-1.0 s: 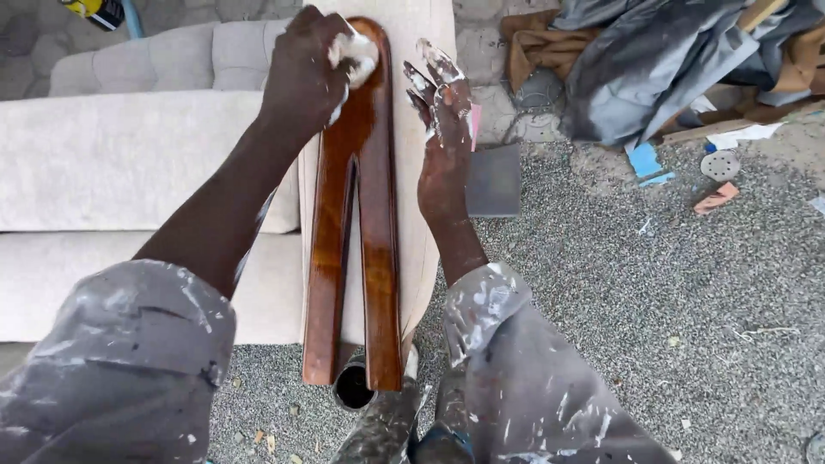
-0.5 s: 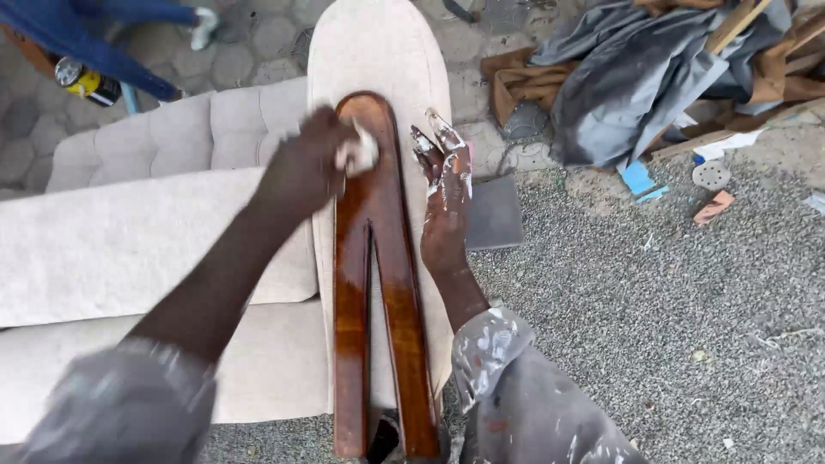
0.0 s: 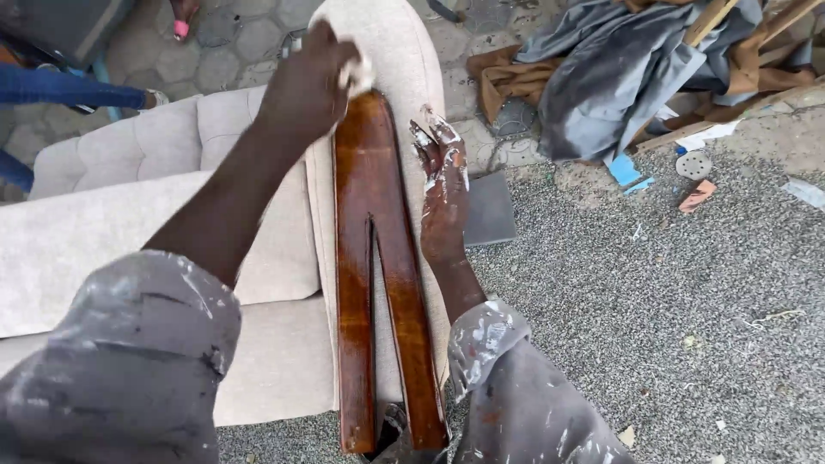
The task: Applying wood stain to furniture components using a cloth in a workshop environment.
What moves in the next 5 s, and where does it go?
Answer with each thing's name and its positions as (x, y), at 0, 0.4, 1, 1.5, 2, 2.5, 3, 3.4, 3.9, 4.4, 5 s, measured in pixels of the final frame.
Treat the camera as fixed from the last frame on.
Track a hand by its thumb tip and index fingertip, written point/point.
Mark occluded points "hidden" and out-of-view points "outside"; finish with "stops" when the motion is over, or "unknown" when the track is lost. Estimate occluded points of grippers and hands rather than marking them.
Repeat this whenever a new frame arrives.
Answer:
wadded white cloth: (357, 73) (370, 170) (346, 181) (343, 280) (388, 244) (383, 373) (375, 223) (400, 387) (418, 433) outside outside
left hand: (337, 102)/(359, 77) (343, 185)/(369, 154) (317, 209)/(338, 181) (330, 298)/(352, 276) (362, 274)/(387, 257) (367, 406)/(387, 348) (360, 222)/(348, 217) (393, 395)/(387, 378) (424, 457)/(410, 433) outside outside
right hand: (456, 162)/(451, 130) (472, 158)/(450, 131) (459, 162)/(444, 130) (456, 166)/(460, 136) (453, 177)/(454, 142) (442, 175)/(436, 141) (452, 179)/(446, 139) (448, 160)/(447, 132) (511, 235)/(503, 201) outside outside

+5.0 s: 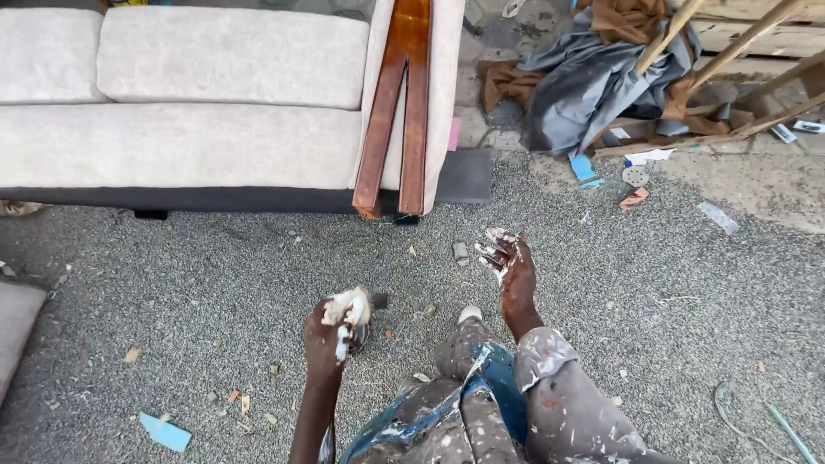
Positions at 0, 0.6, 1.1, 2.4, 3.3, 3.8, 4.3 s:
wadded white cloth: (351, 307) (404, 4) outside (431, 3) (402, 243) (353, 289) (251, 349)
left hand: (346, 312)/(339, 296) (403, 7)/outside outside (424, 27)/(435, 28) (398, 259)/(398, 240) (350, 293)/(341, 275) (238, 355)/(240, 339)
right hand: (521, 241)/(508, 234) (477, 39)/(473, 27) (456, 26)/(471, 5) (508, 51)/(488, 47) (524, 235)/(505, 230) (469, 274)/(459, 279) (360, 358)/(360, 356)

